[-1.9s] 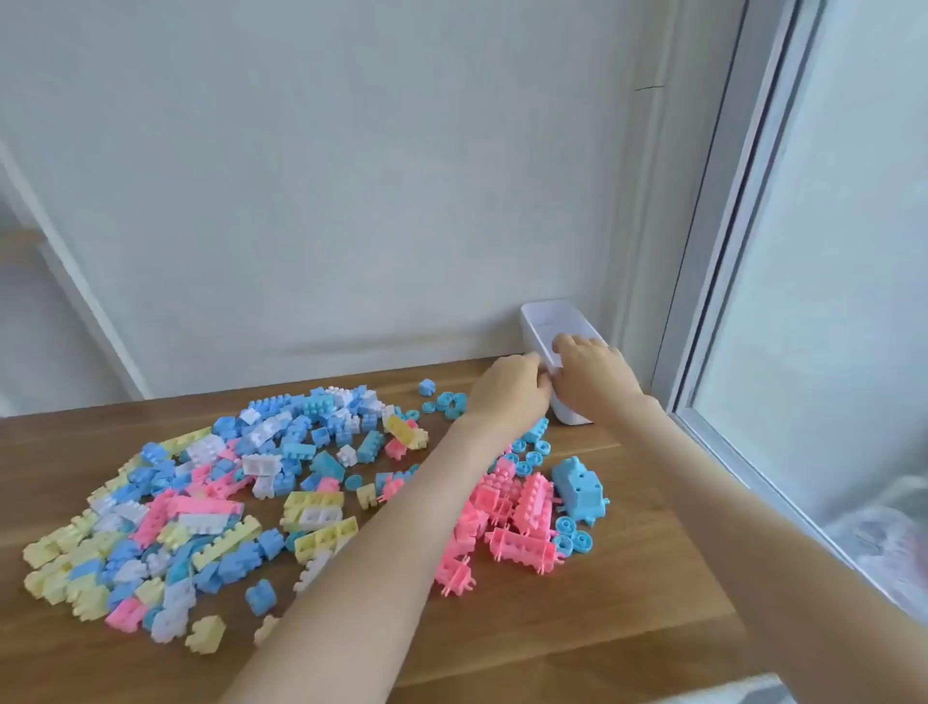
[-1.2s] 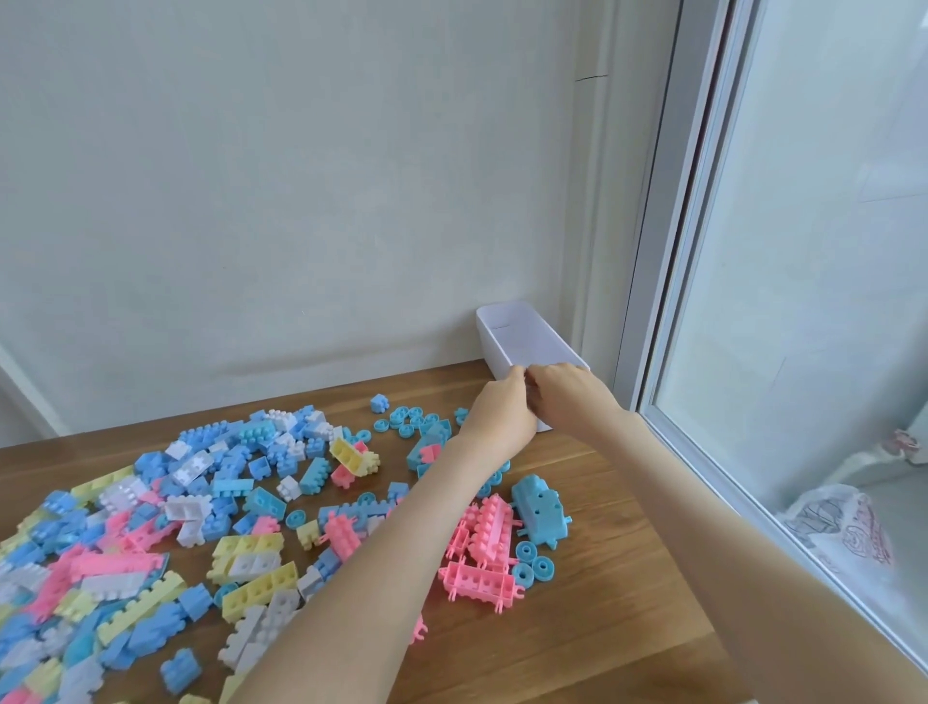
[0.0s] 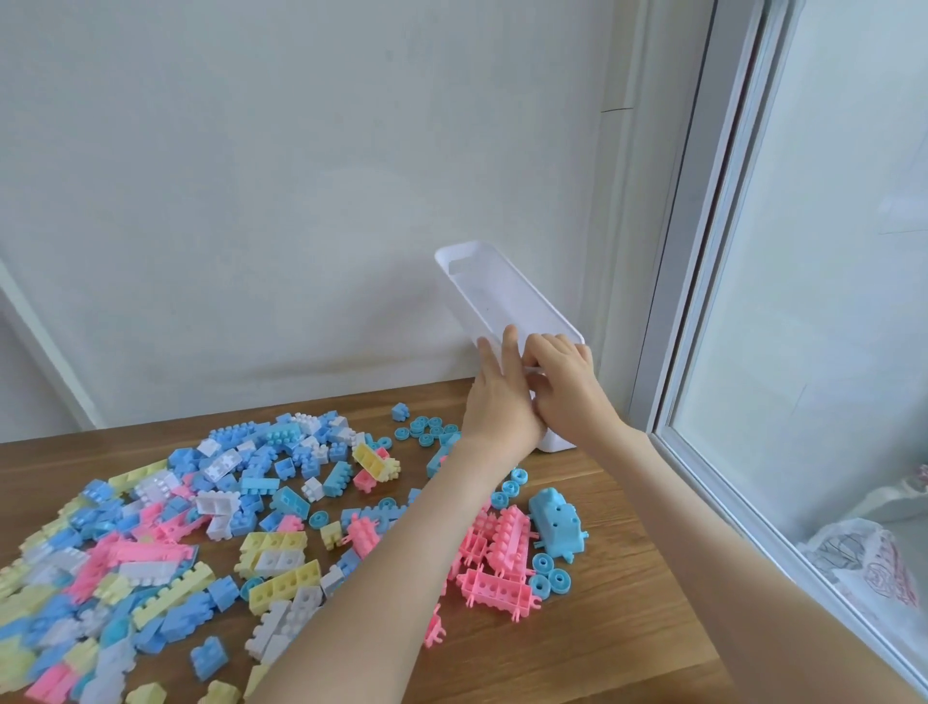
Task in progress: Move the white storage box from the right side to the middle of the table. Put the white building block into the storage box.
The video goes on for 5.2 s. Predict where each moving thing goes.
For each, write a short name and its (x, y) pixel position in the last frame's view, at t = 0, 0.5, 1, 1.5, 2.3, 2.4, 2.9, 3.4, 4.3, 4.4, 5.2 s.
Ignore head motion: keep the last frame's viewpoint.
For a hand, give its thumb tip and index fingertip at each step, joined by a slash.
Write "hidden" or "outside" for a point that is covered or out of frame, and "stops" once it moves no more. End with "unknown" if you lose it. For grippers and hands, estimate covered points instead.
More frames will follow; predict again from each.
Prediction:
white storage box: (505, 303) (339, 341) (232, 397) (415, 368) (424, 379) (421, 384) (409, 404) (410, 412) stops
white block with pink piece: hidden (402, 541) (402, 541) (402, 541) (402, 541) (402, 541) (402, 541) (402, 541) hidden hidden (394, 502)
left hand: (531, 397)/(511, 323) (384, 413)/(352, 379) (272, 455)/(246, 414) (390, 421)/(392, 403) (402, 414)/(414, 407) (380, 416)/(408, 403) (372, 407)/(391, 410) (339, 452)/(354, 434) (292, 572)/(300, 556) (296, 572)/(301, 549) (317, 521)/(317, 523)
right hand: (540, 377)/(534, 373) (394, 415)/(389, 408) (276, 453)/(262, 457) (463, 395)/(466, 390) (478, 386)/(466, 383) (463, 384)/(464, 384) (481, 404)/(454, 401) (453, 422)/(439, 367) (383, 522)/(391, 513) (380, 525)/(390, 517) (404, 475)/(403, 475)

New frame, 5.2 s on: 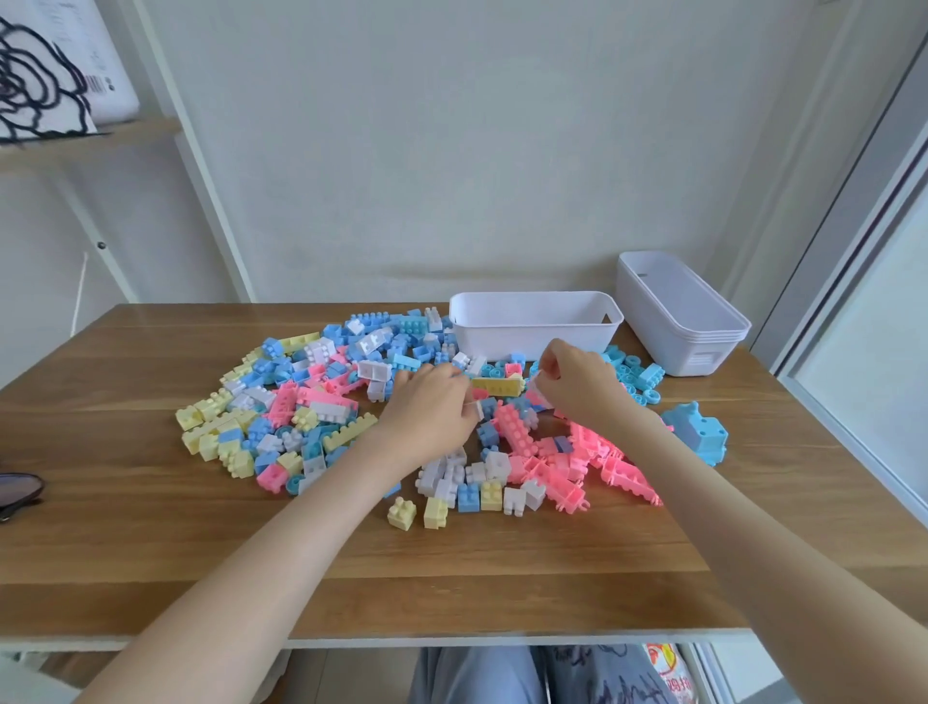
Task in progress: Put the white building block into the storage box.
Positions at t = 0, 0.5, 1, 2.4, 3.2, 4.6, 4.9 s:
white block with pink piece: (535, 392) (534, 351) (529, 360) hidden hidden hidden hidden
left hand: (472, 394)/(467, 398) (515, 331)/(519, 343) (515, 372)/(524, 370) (479, 304)/(508, 295) (416, 420)/(427, 404) (497, 303)/(496, 299) (463, 298)/(466, 300)
right hand: (548, 369)/(547, 369) (547, 344)/(526, 339) (539, 353)/(521, 350) (546, 333)/(527, 328) (513, 416)/(466, 374) (536, 317)/(531, 303) (487, 354)/(463, 344)

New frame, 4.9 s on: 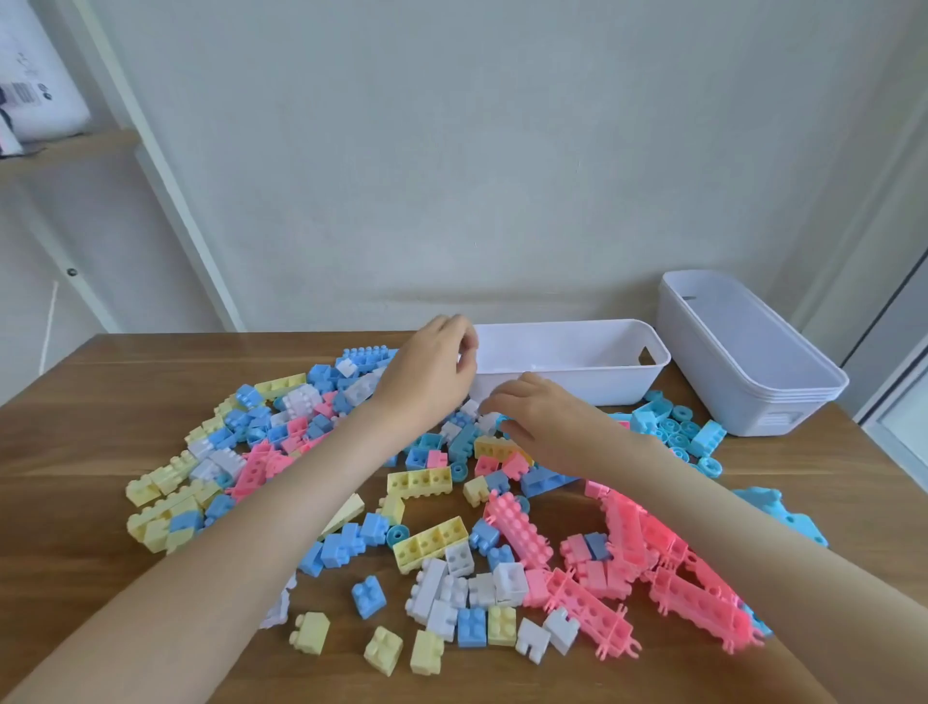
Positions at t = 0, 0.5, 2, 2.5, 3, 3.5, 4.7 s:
white arched building block: hidden hidden hidden (364, 440) (418, 409) (495, 341) hidden
left hand: (469, 344)/(473, 344) (442, 437)/(458, 413) (375, 409)/(398, 391) (366, 441)/(372, 422) (433, 386)/(422, 387) (497, 328)/(487, 344) (450, 570)/(431, 554)
right hand: (499, 413)/(470, 397) (502, 419)/(483, 405) (482, 415)/(454, 398) (499, 408)/(481, 392) (519, 333)/(530, 338) (570, 345)/(567, 327) (494, 565)/(498, 556)

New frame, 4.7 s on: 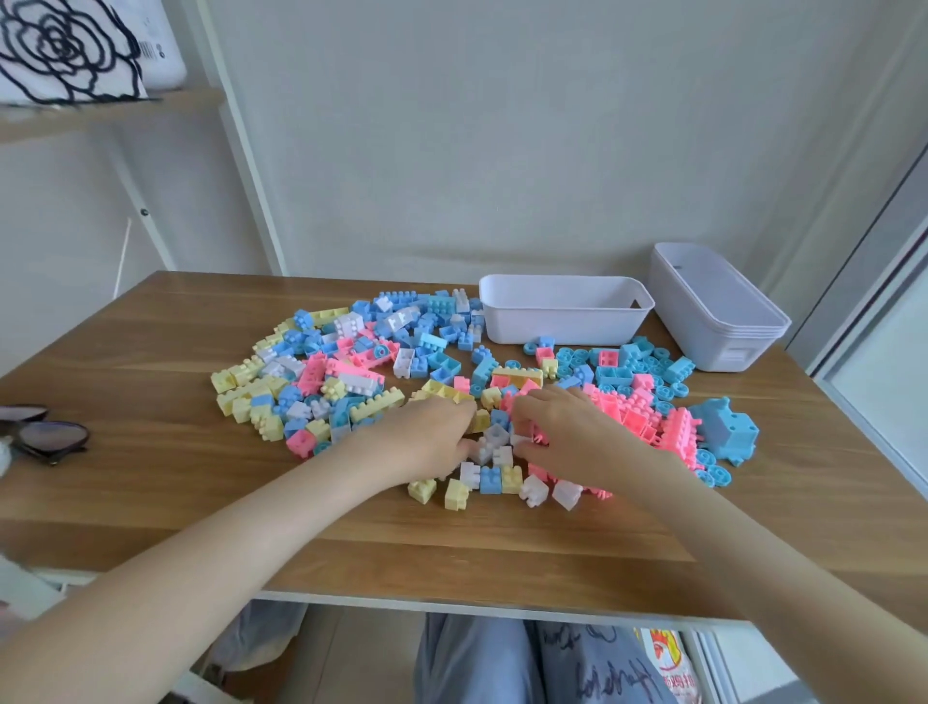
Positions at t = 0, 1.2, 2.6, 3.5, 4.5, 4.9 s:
small white building block: (470, 475) (470, 475) (465, 461) hidden (510, 282) hidden
left hand: (475, 438)/(460, 431) (536, 296)/(539, 277) (476, 461)/(472, 447) (471, 436)/(468, 424) (513, 280)/(505, 280) (533, 293)/(532, 278)
right hand: (510, 433)/(513, 428) (567, 289)/(570, 290) (562, 484)/(522, 462) (519, 497)/(527, 477) (557, 262)/(571, 258) (559, 289)/(561, 267)

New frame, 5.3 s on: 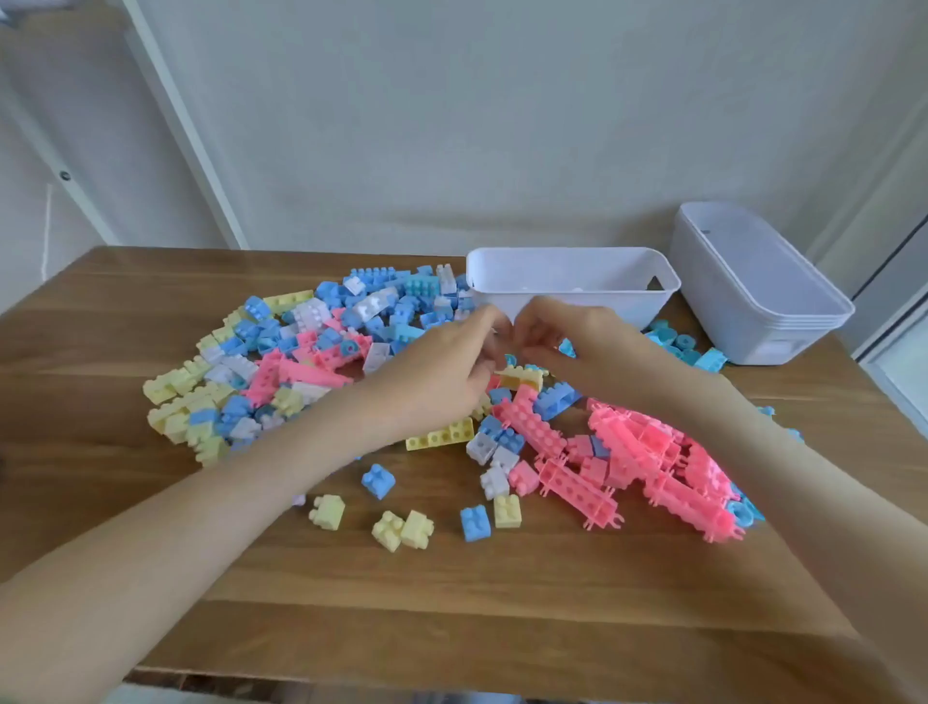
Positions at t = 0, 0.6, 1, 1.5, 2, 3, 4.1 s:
small white building block: (503, 460) (505, 459) (501, 457) (510, 365) hidden hidden hidden
small white building block: (494, 482) (493, 476) (489, 466) (525, 379) hidden hidden hidden
left hand: (496, 356)/(516, 332) (467, 440)/(494, 423) (459, 434)/(497, 408) (461, 358)/(490, 319) (529, 270)/(525, 251) (299, 443)/(308, 431) (269, 434)/(279, 414)
right hand: (526, 348)/(518, 336) (496, 471)/(473, 453) (495, 457)/(474, 441) (520, 368)/(503, 357) (564, 265)/(549, 252) (305, 464)/(293, 468) (305, 427)/(298, 413)

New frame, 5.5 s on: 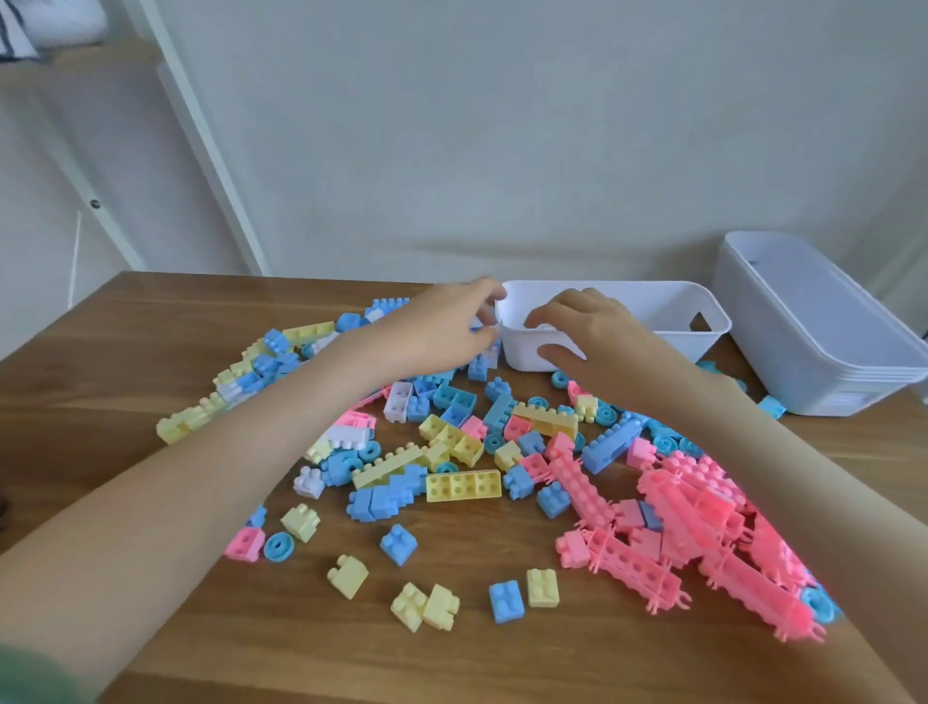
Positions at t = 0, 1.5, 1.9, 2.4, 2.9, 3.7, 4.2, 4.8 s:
long white building block: (347, 435) hidden (325, 450) (381, 405) (438, 358) hidden hidden hidden
small white building block: (309, 482) (309, 482) (309, 482) (310, 489) (413, 360) hidden hidden hidden
small white building block: hidden (312, 406) (294, 410) (267, 417) (354, 397) hidden hidden hidden
left hand: (497, 322)/(508, 288) (309, 412)/(316, 398) (291, 416)/(295, 409) (266, 418)/(270, 413) (347, 393)/(353, 393) (485, 294)/(505, 282) (387, 352)/(405, 343) (421, 338)/(407, 335)
right hand: (540, 340)/(526, 317) (373, 409)/(387, 406) (289, 485)/(296, 443) (297, 492)/(276, 476) (399, 370)/(406, 361) (546, 298)/(536, 267) (476, 363)/(460, 340) (508, 398)/(497, 386)

